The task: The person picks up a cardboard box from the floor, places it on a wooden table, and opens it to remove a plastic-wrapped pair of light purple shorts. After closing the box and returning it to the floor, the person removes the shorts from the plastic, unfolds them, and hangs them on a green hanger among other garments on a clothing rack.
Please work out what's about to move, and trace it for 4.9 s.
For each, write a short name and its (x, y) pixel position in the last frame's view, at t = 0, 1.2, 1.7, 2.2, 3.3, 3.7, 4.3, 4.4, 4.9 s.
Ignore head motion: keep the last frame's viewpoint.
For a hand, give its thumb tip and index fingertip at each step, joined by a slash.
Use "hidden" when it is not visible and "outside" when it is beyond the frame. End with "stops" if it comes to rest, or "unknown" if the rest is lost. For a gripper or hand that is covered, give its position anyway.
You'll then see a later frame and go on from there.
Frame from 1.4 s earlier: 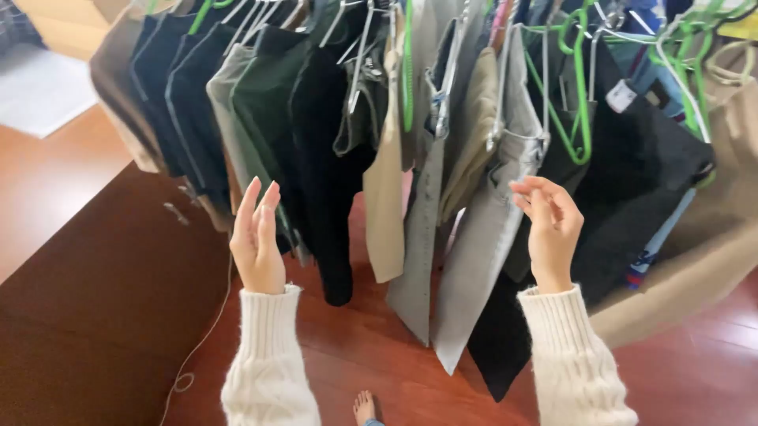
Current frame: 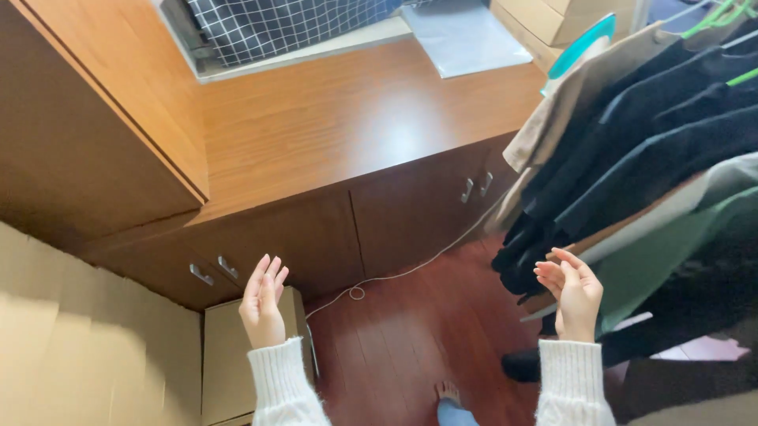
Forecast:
flat brown cardboard box: (240, 361) (240, 361) (240, 361) (240, 361) (240, 361) (249, 346) stops
left hand: (267, 277)/(267, 257) (183, 284)/(167, 276) (169, 305)/(150, 313) (249, 283)/(230, 296) (300, 383)/(300, 397) (291, 382)/(299, 398) (285, 381)/(289, 386) stops
right hand: (564, 263)/(554, 252) (374, 129)/(364, 126) (284, 132)/(274, 133) (263, 168)/(254, 175) (290, 283)/(291, 284) (283, 286)/(294, 283) (270, 294)/(277, 298) (272, 292)/(280, 296) (275, 284)/(280, 290)

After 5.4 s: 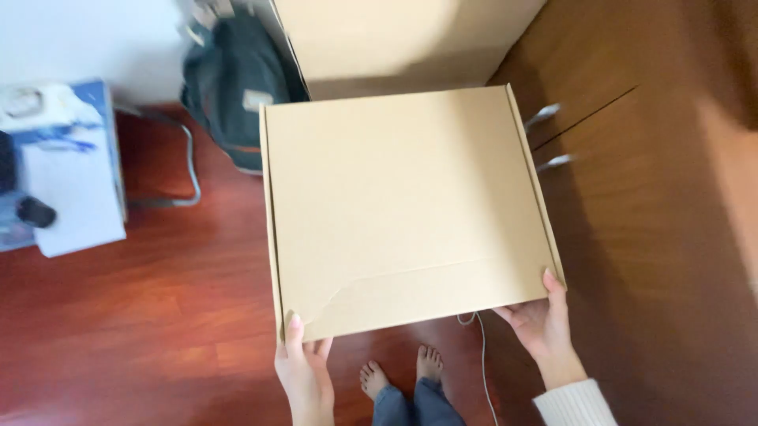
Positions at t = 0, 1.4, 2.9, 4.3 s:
flat brown cardboard box: (405, 211) outside hidden outside

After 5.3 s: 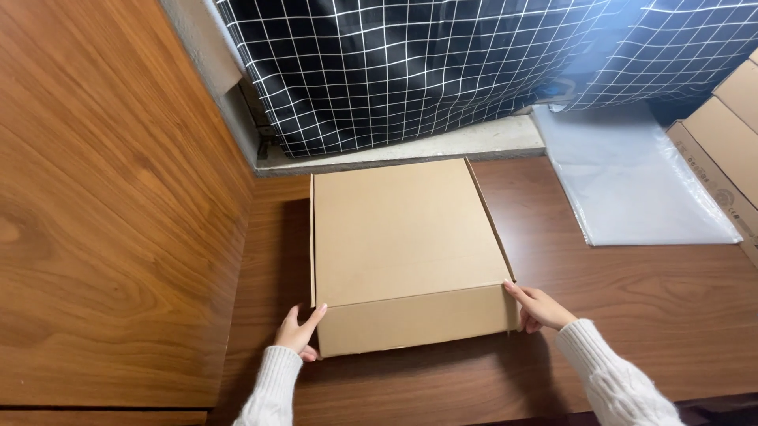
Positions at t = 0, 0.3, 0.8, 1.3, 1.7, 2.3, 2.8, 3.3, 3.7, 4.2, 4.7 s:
flat brown cardboard box: (409, 251) (408, 253) (410, 252) (408, 244) (412, 240) (413, 245) (398, 208) (394, 189) (390, 192) stops
left hand: (326, 305)/(296, 304) (325, 306)/(292, 301) (323, 307)/(303, 296) (316, 303)/(300, 293) (303, 285)/(313, 279) (240, 243)/(282, 216) (234, 121)/(258, 106) (285, 116)/(287, 111) (301, 164)/(298, 165) (298, 195)/(273, 180) (344, 261)/(325, 250)
right hand: (507, 283)/(508, 291) (506, 283)/(508, 306) (508, 284)/(497, 286) (515, 277)/(507, 280) (532, 251)/(509, 273) (598, 192)/(541, 194) (561, 111)/(520, 97) (478, 123)/(481, 120) (467, 148)/(471, 145) (491, 178)/(492, 162) (455, 241)/(462, 226)

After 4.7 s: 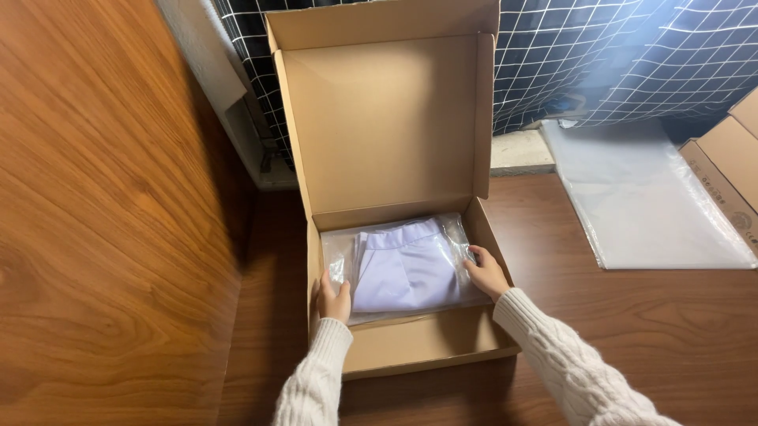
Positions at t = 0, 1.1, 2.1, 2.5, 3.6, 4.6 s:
light purple shorts in clear plastic bag: (404, 267) (405, 271) (531, 261) (649, 313) (668, 336) (668, 336)
left hand: (348, 283)/(327, 270) (349, 281)/(343, 267) (444, 256)/(437, 236) (567, 299)/(573, 278) (465, 227)/(440, 200) (310, 170)/(301, 172)
right hand: (462, 262)/(469, 246) (458, 257)/(476, 256) (630, 254)/(633, 248) (743, 307)/(749, 303) (757, 255)/outside (489, 147)/(502, 139)

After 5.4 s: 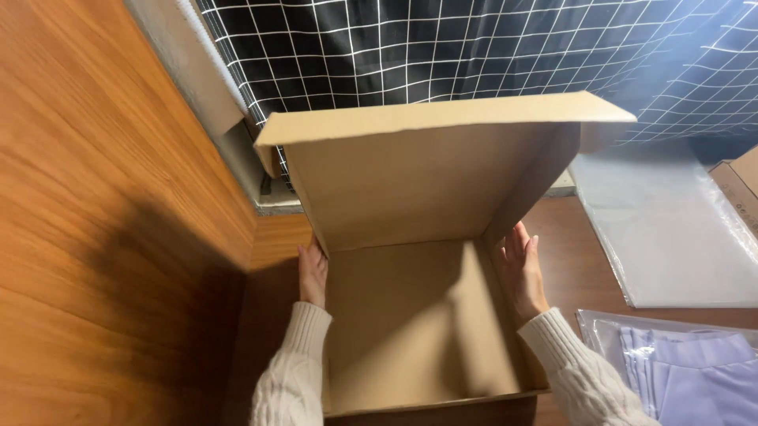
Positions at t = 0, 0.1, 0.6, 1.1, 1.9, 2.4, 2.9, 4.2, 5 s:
flat brown cardboard box: (412, 248) (417, 255) (443, 289) (436, 302) (424, 300) (429, 286) (443, 263) (448, 270) (451, 282)
left hand: (297, 244)/(314, 230) (294, 246)/(315, 241) (266, 287)/(310, 256) (321, 351)/(315, 328) (333, 380)/(314, 356) (303, 368)/(319, 335) (273, 342)/(271, 310) (280, 340)/(273, 287) (249, 344)/(286, 277)
right hand: (537, 235)/(518, 215) (541, 239)/(515, 220) (622, 245)/(561, 227) (570, 325)/(551, 297) (547, 345)/(543, 327) (615, 314)/(556, 300) (714, 291)/(623, 271) (720, 259)/(664, 227) (753, 281)/(668, 234)

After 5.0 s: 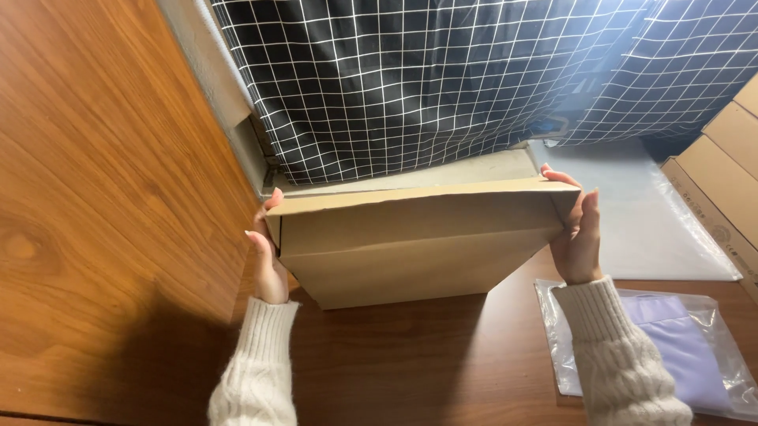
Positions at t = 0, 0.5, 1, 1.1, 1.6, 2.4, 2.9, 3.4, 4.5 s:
flat brown cardboard box: (417, 243) (416, 239) (414, 246) (414, 246) (405, 270) (375, 264) (361, 271) (380, 419) outside
left hand: (243, 231)/(273, 198) (280, 238)/(275, 203) (285, 268)/(280, 235) (286, 271)/(281, 236) (285, 284)/(289, 281) (288, 317)/(273, 309) (258, 356)/(245, 339) outside unknown
right hand: (599, 192)/(554, 171) (562, 209)/(548, 173) (563, 229)/(531, 227) (563, 234)/(535, 229) (536, 250)/(506, 264) (478, 305)/(476, 301) (480, 336)/(474, 327) outside outside

